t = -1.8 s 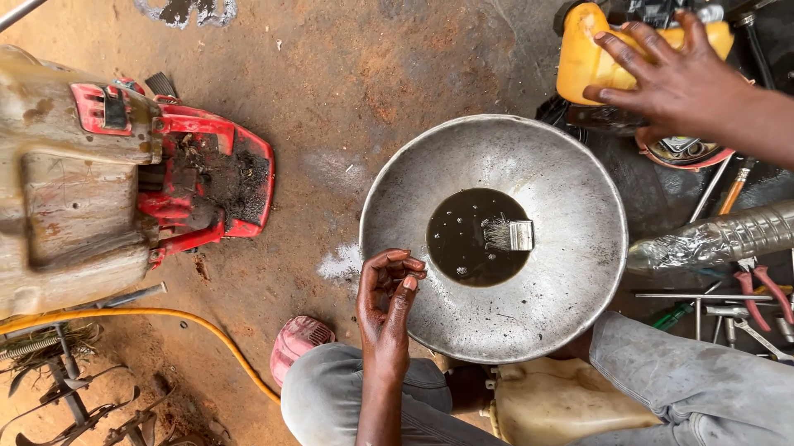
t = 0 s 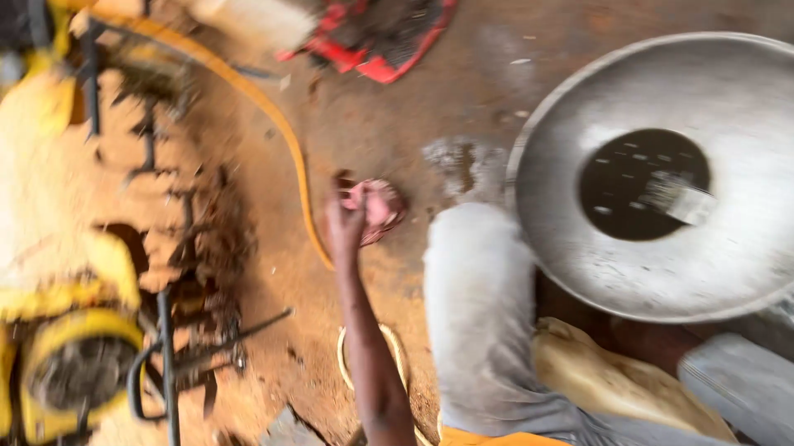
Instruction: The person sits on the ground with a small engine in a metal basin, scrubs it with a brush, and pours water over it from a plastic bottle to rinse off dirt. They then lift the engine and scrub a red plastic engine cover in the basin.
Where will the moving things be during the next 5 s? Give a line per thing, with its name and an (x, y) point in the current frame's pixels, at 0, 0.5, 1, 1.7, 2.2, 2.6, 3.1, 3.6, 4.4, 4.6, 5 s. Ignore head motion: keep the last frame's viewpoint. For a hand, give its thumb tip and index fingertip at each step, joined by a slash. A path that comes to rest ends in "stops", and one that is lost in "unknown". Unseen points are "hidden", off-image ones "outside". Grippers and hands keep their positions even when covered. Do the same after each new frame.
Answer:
red plastic engine cover: (373, 209) (393, 212) (296, 128) (633, 187) (650, 201) (662, 184) (667, 204) (691, 203) (695, 204) (682, 203) (665, 199)
small paintbrush with metal band: (680, 199) (680, 199) (680, 199) (748, 185) (764, 184) (736, 213) (767, 215) outside outside (772, 198) (752, 206)
left hand: (363, 186)/(350, 172) (385, 217)/(366, 230) (313, 155)/(277, 125) (618, 175)/(582, 163) (640, 214)/(652, 174) (633, 216)/(652, 173) (606, 207)/(645, 170) (655, 200)/(694, 174) (664, 236)/(691, 181) (654, 232)/(686, 177) (621, 245)/(670, 162)

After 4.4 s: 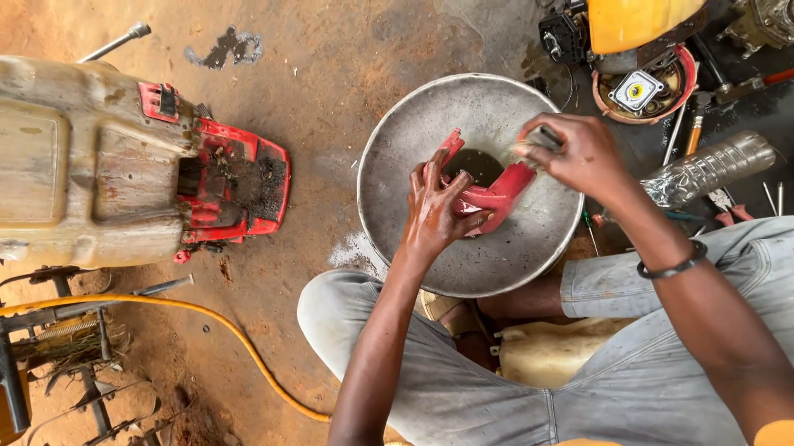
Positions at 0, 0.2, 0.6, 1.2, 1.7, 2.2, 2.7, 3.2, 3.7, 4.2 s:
red plastic engine cover: (484, 192) (478, 195) (474, 197) (455, 188) (467, 191) (470, 186) (451, 170) (439, 165) stops
small paintbrush with metal band: (533, 147) (510, 167) (508, 177) (526, 161) (520, 144) (517, 163) (509, 174) (496, 170) (494, 129) (504, 141)
left hand: (488, 220)/(474, 181) (484, 221)/(470, 180) (476, 240)/(462, 175) (455, 227)/(420, 160) (457, 231)/(448, 157) (472, 224)/(451, 144) (464, 221)/(449, 144) (465, 219)/(435, 138) (462, 223)/(436, 138) (459, 223)/(428, 137)
right hand: (526, 154)/(520, 142) (504, 175)/(500, 162) (508, 191)/(506, 168) (535, 169)/(524, 150) (511, 144)/(513, 135) (521, 170)/(523, 162) (491, 185)/(490, 171) (488, 180)/(483, 167) (485, 149)/(485, 140) (490, 159)/(490, 140)

